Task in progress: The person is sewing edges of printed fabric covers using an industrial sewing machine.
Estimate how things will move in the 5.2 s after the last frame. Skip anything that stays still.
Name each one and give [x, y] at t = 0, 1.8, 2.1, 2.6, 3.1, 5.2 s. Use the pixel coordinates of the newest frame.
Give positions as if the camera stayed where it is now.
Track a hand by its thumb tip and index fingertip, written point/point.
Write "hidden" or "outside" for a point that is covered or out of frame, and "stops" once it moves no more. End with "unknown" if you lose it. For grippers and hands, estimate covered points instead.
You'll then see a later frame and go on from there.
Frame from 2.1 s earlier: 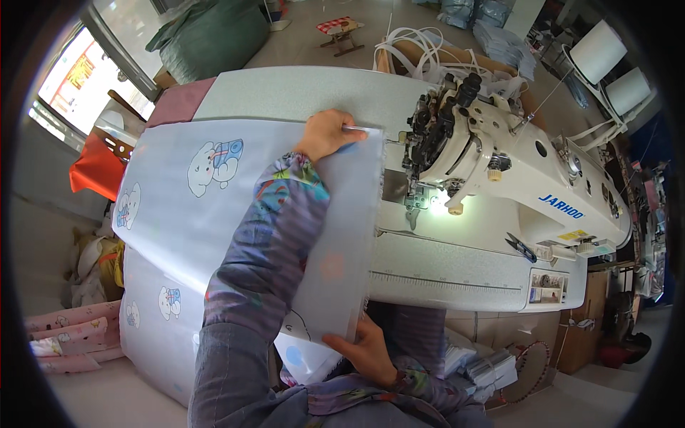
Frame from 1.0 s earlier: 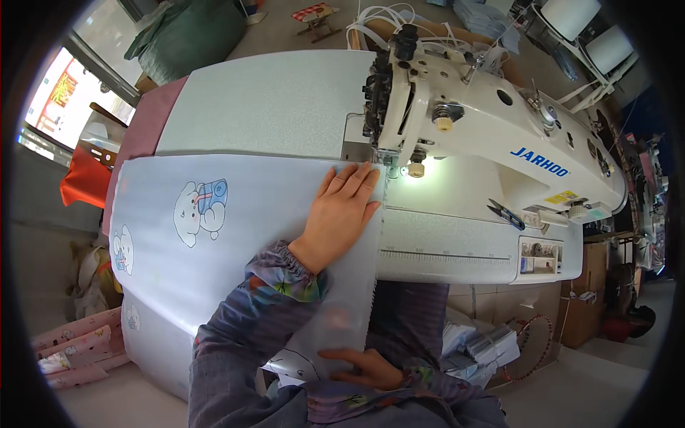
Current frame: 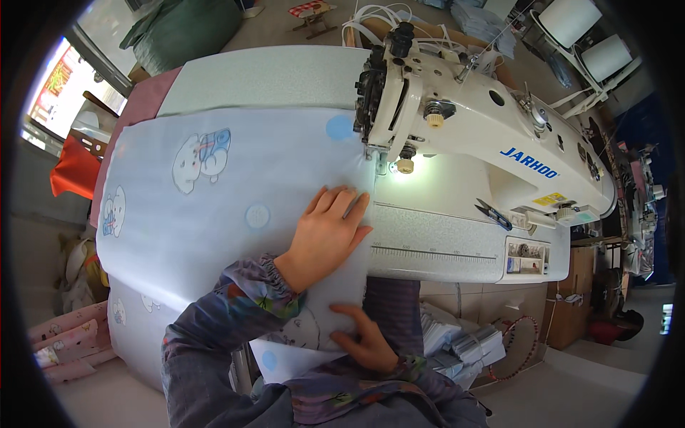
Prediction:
pale blue puppy-print fabric cover: [241, 209] [239, 241] [239, 221] [245, 183] [247, 151] [235, 268]
left hand: [363, 227]/[366, 197] [140, 327]/[134, 309] [133, 299]/[140, 291] [139, 258]/[144, 253] [146, 198]/[144, 197] [348, 268]/[353, 237]
right hand: [334, 338]/[332, 308] [340, 351]/[342, 318] [340, 353]/[341, 318] [352, 302]/[355, 263] [367, 243]/[358, 215] [330, 356]/[324, 348]

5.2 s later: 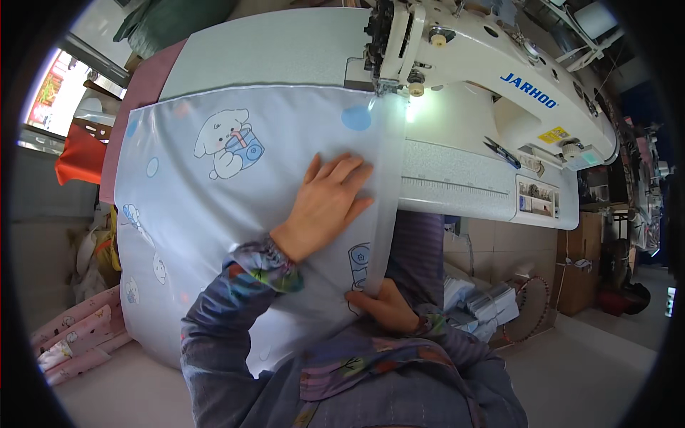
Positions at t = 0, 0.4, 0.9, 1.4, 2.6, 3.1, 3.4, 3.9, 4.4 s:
pale blue puppy-print fabric cover: [252, 209] [251, 200] [249, 171] [247, 179] [252, 187] [254, 146] [261, 123] [256, 101] [250, 87]
left hand: [366, 201]/[369, 169] [372, 205]/[371, 166] [377, 188]/[373, 151] [315, 198]/[316, 177] [138, 302]/[148, 291] [142, 258]/[148, 250] [144, 226]/[145, 218] [154, 162]/[149, 164] [163, 180]/[156, 185]
right hand: [350, 299]/[343, 291] [351, 305]/[344, 291] [348, 299]/[340, 289] [346, 291]/[341, 277] [357, 303]/[358, 260] [363, 246]/[368, 203] [375, 213]/[372, 175] [365, 168]/[372, 147] [361, 154]/[367, 121]

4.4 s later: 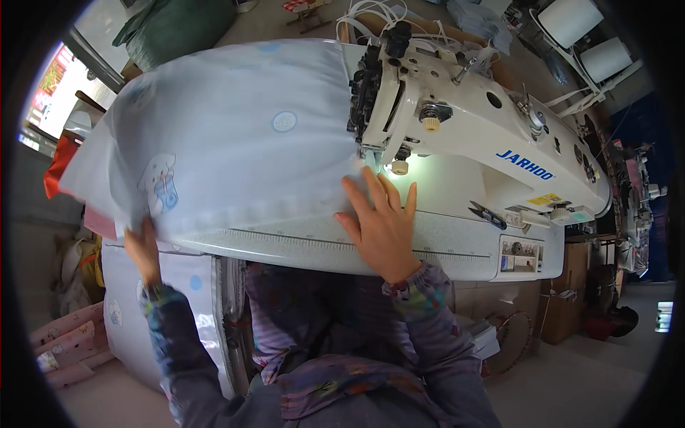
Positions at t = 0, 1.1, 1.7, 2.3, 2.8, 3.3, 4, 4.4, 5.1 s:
pale blue puppy-print fabric cover: [230, 134] [228, 217] [231, 195] [237, 212] [230, 205] [236, 160] [245, 111] [242, 110] [227, 241]
left hand: [145, 218]/[138, 221] [322, 250]/[328, 210] [353, 231]/[353, 193] [182, 304]/[183, 297] [129, 293]/[139, 280] [136, 236]/[136, 230] [154, 157]/[145, 167] [152, 161]/[141, 164] [352, 206]/[353, 176]
right hand: [340, 217]/[348, 183] [321, 330]/[314, 316] [330, 329]/[328, 311] [339, 331]/[359, 290] [341, 330]/[346, 292] [353, 270]/[348, 236] [370, 205]/[361, 184] [369, 215]/[368, 194] [311, 319]/[309, 303]

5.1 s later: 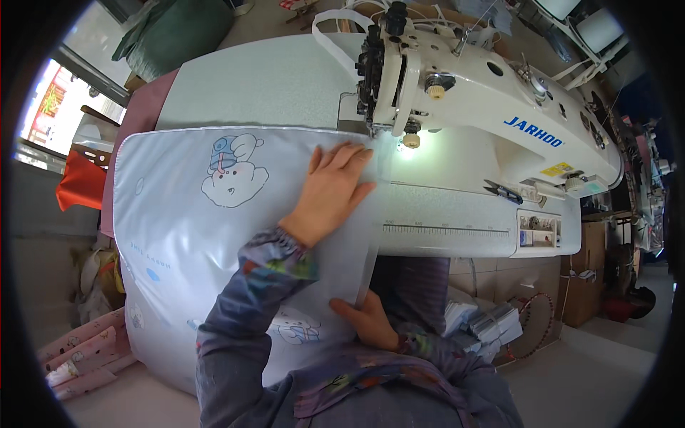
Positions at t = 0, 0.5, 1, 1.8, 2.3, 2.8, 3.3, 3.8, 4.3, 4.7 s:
pale blue puppy-print fabric cover: [246, 230] [246, 224] [249, 210] [252, 200] [255, 217] [249, 195] [249, 155] [253, 129] [254, 126] [256, 100]
left hand: [368, 187]/[367, 158] [377, 184]/[372, 151] [378, 215]/[372, 177] [351, 258]/[357, 238] [343, 357]/[359, 339] [341, 343]/[361, 321] [351, 278]/[369, 254] [352, 228]/[371, 207] [350, 234]/[373, 216] [350, 191]/[372, 177]
right hand: [334, 305]/[331, 289] [340, 333]/[336, 318] [349, 321]/[350, 294] [355, 293]/[357, 268] [361, 300]/[358, 277] [399, 174]/[380, 152] [403, 179]/[381, 156] [409, 174]/[398, 155] [410, 174]/[396, 156] [413, 165]/[401, 150]

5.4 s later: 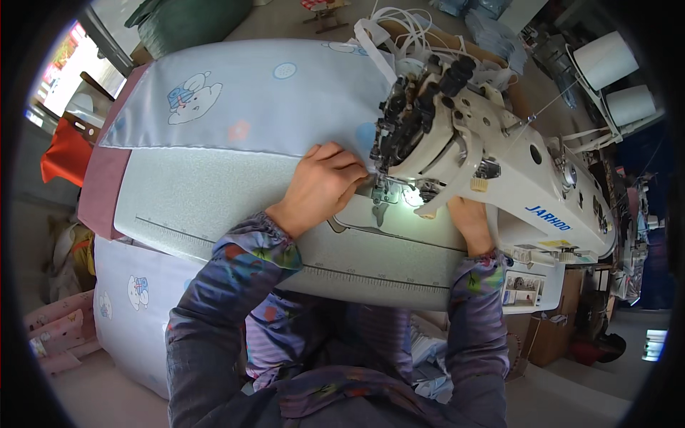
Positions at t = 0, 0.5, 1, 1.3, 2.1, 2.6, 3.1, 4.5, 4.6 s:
pale blue puppy-print fabric cover: [246, 96] [223, 76] hidden hidden hidden hidden hidden hidden hidden
pale blue puppy-print fabric cover: [150, 305] [150, 305] [150, 305] [152, 324] [131, 301] [156, 212] [194, 220] stops
left hand: [355, 179]/[365, 174] [329, 148]/[338, 124] [233, 289]/[216, 273] [211, 301]/[198, 284] [74, 257]/[78, 239] [287, 101]/[280, 97] [308, 122]/[295, 111] [301, 115]/[291, 108] [303, 112]/[294, 105]
right hand: [449, 185]/[452, 172] [470, 151]/[476, 148] [444, 259]/[442, 240] [402, 273]/[396, 252] [318, 258]/[304, 232] [281, 271]/[297, 220] [305, 333]/[328, 289] [298, 325]/[302, 306] [299, 322]/[306, 301]

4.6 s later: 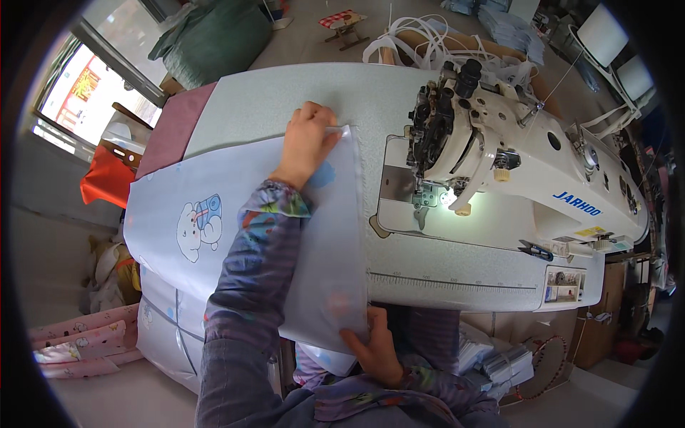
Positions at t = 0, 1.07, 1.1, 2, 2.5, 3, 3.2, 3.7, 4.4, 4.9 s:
pale blue puppy-print fabric cover: [246, 230] [288, 268] [289, 269] [291, 235] [290, 219] [288, 245] [284, 257] [281, 257] [282, 251] [286, 232]
left hand: [339, 128]/[329, 122] [415, 221]/[415, 195] [415, 221]/[415, 196] [402, 234]/[408, 208] [410, 242]/[412, 210] [225, 312]/[219, 300] [274, 322]/[288, 311] [176, 317]/[183, 307] [166, 322]/[173, 312] [175, 307]/[182, 299]
right hand: [347, 327]/[353, 308] [364, 391]/[356, 364] [364, 391]/[357, 364] [372, 355]/[372, 328] [375, 327]/[376, 298] [366, 368]/[373, 340] [369, 374]/[375, 348] [370, 382]/[383, 347] [374, 381]/[382, 381] [381, 360]/[399, 336]

